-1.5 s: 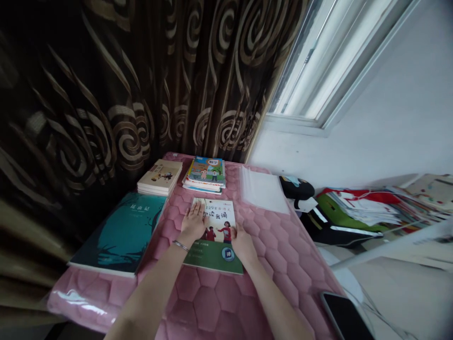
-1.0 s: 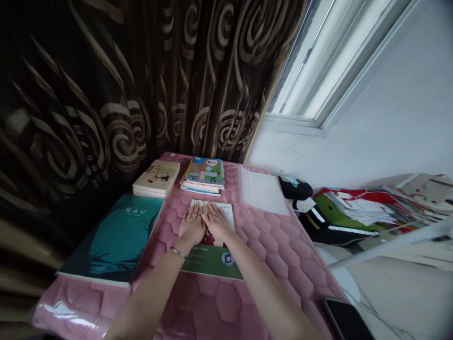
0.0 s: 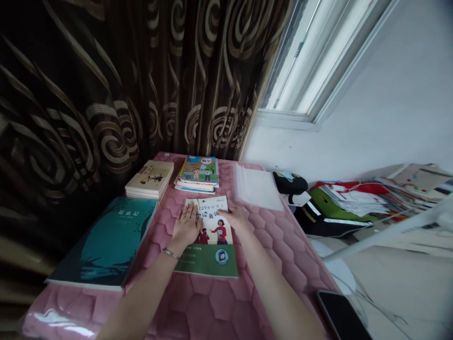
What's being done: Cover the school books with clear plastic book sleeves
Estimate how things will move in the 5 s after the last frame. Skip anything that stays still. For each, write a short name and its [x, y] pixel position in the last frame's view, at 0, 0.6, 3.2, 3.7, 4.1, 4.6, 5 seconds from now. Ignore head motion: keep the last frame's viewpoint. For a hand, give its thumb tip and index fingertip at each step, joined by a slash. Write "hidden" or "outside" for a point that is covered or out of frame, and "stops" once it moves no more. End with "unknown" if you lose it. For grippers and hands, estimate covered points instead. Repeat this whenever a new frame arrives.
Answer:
left hand: [200, 219]/[195, 206] [197, 221]/[197, 211] [209, 209]/[209, 214] [219, 212]/[219, 213] [217, 230]/[219, 219] [204, 219]/[206, 208] [205, 217]/[203, 205]
right hand: [218, 211]/[218, 207] [205, 220]/[199, 210] [223, 210]/[218, 207] unknown

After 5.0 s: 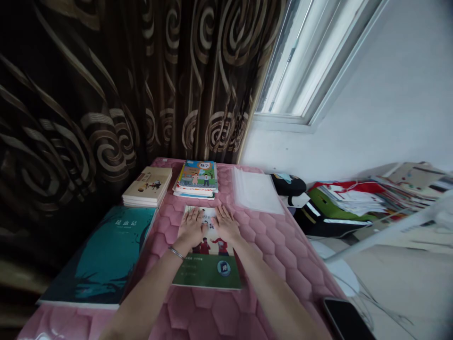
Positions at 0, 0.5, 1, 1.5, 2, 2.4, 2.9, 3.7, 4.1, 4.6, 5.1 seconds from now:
white and green illustrated book: [207, 244] [205, 250] [206, 251] [205, 249] [204, 248] [204, 248] [201, 253] [195, 253] [197, 255] [197, 255] [201, 257]
left hand: [204, 224]/[203, 211] [203, 228]/[201, 214] [203, 228]/[201, 214] [203, 227]/[201, 214] [203, 227]/[201, 213] [203, 227]/[201, 213] [230, 251]/[220, 237] [214, 238]/[214, 241] [213, 238]/[216, 239] [216, 239]/[215, 240] [234, 269]/[223, 243]
right hand: [212, 217]/[215, 208] [210, 223]/[214, 212] [213, 224]/[218, 212] [224, 240]/[224, 227] [219, 224]/[220, 219] [220, 233]/[220, 228] [220, 232]/[222, 232] [211, 225]/[212, 223] [216, 230]/[213, 225] [214, 229]/[212, 225] [225, 222]/[226, 215]

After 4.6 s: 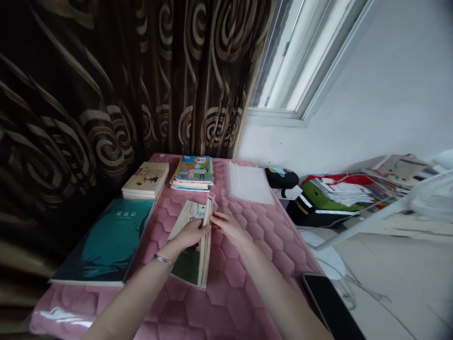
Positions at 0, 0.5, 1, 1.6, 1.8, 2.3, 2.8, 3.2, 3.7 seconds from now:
white and green illustrated book: [193, 240] [197, 242] [196, 243] [199, 245] [200, 245] [205, 237] [201, 237] [205, 236] [205, 238]
left hand: [210, 226]/[210, 227] [226, 252]/[217, 229] [228, 253]/[218, 231] [210, 231]/[210, 223] [204, 225]/[206, 213] [203, 218]/[201, 206] [194, 216]/[193, 204] [211, 222]/[211, 207] [202, 222]/[199, 208]
right hand: [208, 216]/[206, 214] [219, 211]/[220, 205] [204, 210]/[206, 201] [219, 214]/[219, 205] [209, 224]/[209, 212] [211, 216]/[212, 207] [200, 236]/[206, 222] [206, 205]/[208, 200] [213, 200]/[214, 196]

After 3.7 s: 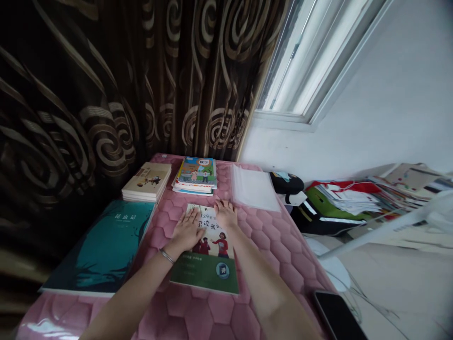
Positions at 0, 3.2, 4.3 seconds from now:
left hand: [204, 228]/[201, 212] [204, 229]/[199, 211] [187, 217]/[185, 208]
right hand: [216, 205]/[217, 200] [219, 211]/[221, 201] [231, 218]/[230, 227]

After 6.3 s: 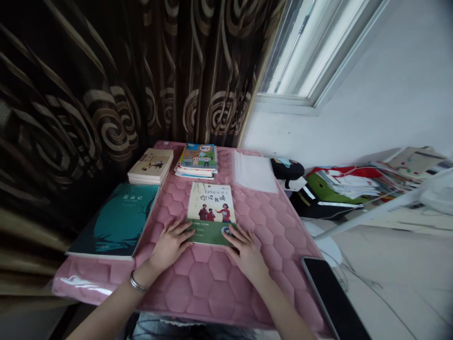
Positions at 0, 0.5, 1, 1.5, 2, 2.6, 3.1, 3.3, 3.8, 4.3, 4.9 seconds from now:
left hand: [190, 241]/[196, 232] [184, 241]/[192, 233] [188, 242]/[193, 232] [198, 242]/[199, 230] [183, 241]/[185, 228] [188, 242]/[191, 227] [177, 234]/[185, 221] [168, 218]/[172, 209] [173, 204]/[173, 196] [182, 210]/[186, 206] [196, 225]/[202, 222]
right hand: [226, 245]/[222, 234] [239, 246]/[230, 235] [231, 248]/[229, 236] [216, 243]/[220, 233] [237, 246]/[230, 236] [223, 208]/[221, 209] [220, 192]/[224, 187] [225, 197]/[232, 195] [237, 214]/[240, 223] [239, 213]/[242, 220] [208, 226]/[210, 225]

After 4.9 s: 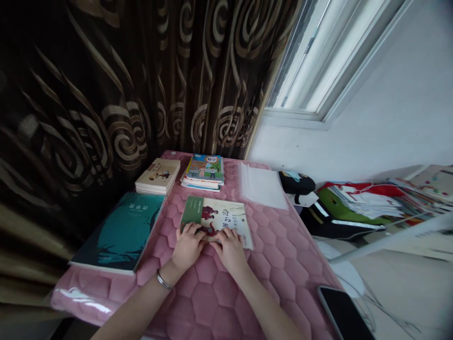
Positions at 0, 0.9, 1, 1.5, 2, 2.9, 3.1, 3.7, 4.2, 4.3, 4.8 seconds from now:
left hand: [201, 239]/[207, 236] [175, 235]/[181, 234] [175, 235]/[181, 234] [174, 235]/[181, 232] [192, 240]/[194, 230] [179, 236]/[183, 232] [176, 234]/[181, 232] [173, 234]/[181, 233] [200, 240]/[208, 237] [202, 239]/[210, 236] [185, 226]/[193, 224]
right hand: [213, 241]/[215, 241] [253, 248]/[246, 244] [254, 248]/[246, 244] [256, 250]/[247, 243] [231, 247]/[235, 241] [240, 245]/[240, 241] [247, 246]/[247, 242] [253, 248]/[246, 242] [236, 219]/[231, 214] [232, 210]/[227, 204] [236, 216]/[237, 220]

